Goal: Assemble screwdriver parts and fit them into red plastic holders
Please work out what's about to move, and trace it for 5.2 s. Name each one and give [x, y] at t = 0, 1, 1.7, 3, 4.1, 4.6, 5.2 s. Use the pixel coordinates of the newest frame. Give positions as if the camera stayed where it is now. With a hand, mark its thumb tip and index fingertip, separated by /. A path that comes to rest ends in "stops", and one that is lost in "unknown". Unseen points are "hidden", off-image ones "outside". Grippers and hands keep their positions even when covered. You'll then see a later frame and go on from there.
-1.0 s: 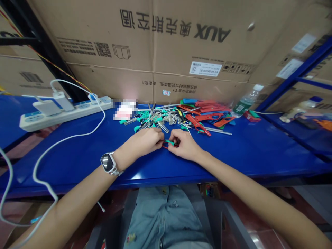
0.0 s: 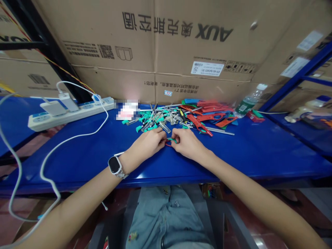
right hand: [174, 142]/[173, 142] [175, 140]/[173, 142] [172, 140]/[172, 140] [172, 139]/[168, 133] [173, 139]/[171, 138] [170, 139]/[167, 136] [171, 137]/[167, 136]

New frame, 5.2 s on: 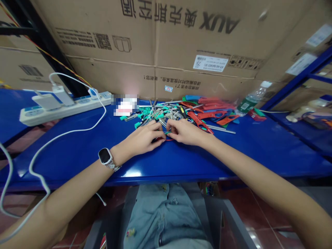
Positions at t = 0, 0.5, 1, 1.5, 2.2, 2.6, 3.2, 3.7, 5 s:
red plastic holder shell: [169, 138] [170, 138] [169, 137] [174, 135] stops
left hand: [164, 140]/[164, 141] [163, 137]/[165, 136] [162, 132]/[159, 135] [163, 133]/[161, 135] [161, 134]/[162, 136] [161, 134]/[165, 133] [162, 133]/[164, 136] [162, 133]/[160, 133] [158, 137]/[160, 135]
right hand: [171, 134]/[167, 134] [171, 135]/[170, 136] [171, 134]/[171, 138] [183, 131]/[177, 126] [173, 142]/[173, 135] [169, 142]/[174, 138] [170, 142]/[174, 138] [171, 143]/[176, 138] [178, 132]/[178, 135]

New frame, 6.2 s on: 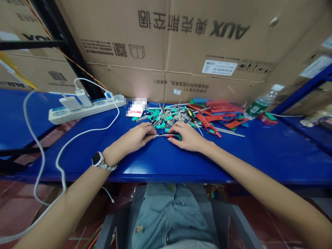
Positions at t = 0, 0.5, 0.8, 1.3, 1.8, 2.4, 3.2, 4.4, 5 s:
long silver metal tube: [142, 136] [142, 135] [141, 135] [142, 135] [143, 138] [144, 139] [144, 133] [149, 131] [148, 130]
left hand: [155, 135]/[156, 136] [156, 135]/[156, 136] [156, 135]/[156, 136] [157, 136]/[158, 137] [159, 139]/[161, 139] [159, 140]/[161, 140] [162, 135]/[162, 135] [166, 136]/[165, 135] [165, 135]/[165, 134]

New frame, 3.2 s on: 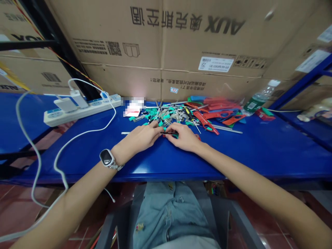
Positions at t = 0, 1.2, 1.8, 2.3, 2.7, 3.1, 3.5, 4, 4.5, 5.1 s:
left hand: [160, 134]/[160, 134] [164, 135]/[163, 134] [163, 135]/[163, 133] [162, 133]/[165, 129] [164, 133]/[163, 131] [166, 133]/[164, 130] [162, 130]/[163, 128] [165, 133]/[161, 133] stops

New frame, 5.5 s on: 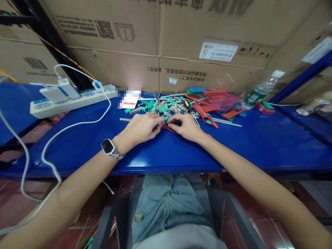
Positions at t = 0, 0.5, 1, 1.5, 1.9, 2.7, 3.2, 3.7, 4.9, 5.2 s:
long silver metal tube: [141, 122] [142, 122] [145, 123] [145, 119] [146, 116] [143, 116] stops
left hand: [159, 125]/[160, 127] [158, 124]/[161, 121] [160, 124]/[162, 121] [161, 122]/[160, 124] [161, 122]/[160, 125] [157, 120]/[157, 122] stops

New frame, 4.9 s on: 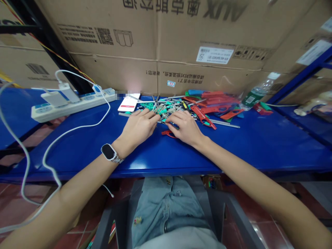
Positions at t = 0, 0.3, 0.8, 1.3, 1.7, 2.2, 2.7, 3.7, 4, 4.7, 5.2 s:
long silver metal tube: [141, 118] [140, 118] [141, 118] [141, 119] [143, 122] [142, 123] [143, 122] [145, 123] stops
left hand: [156, 121]/[156, 124] [156, 121]/[156, 124] [157, 122]/[157, 124] [157, 122]/[156, 124] [157, 122]/[158, 124] [157, 122]/[158, 123] [160, 125]/[159, 126] [162, 126]/[161, 127] [162, 126]/[162, 127] [162, 127]/[161, 129] [164, 128]/[164, 129]
right hand: [166, 123]/[165, 126] [166, 123]/[165, 125] [164, 123]/[168, 125] [166, 119]/[170, 122] [165, 119]/[169, 125] [169, 123]/[162, 122] [168, 128]/[160, 119] [168, 128]/[164, 128] [166, 128]/[163, 127] [168, 130]/[166, 127] [169, 128]/[169, 129]

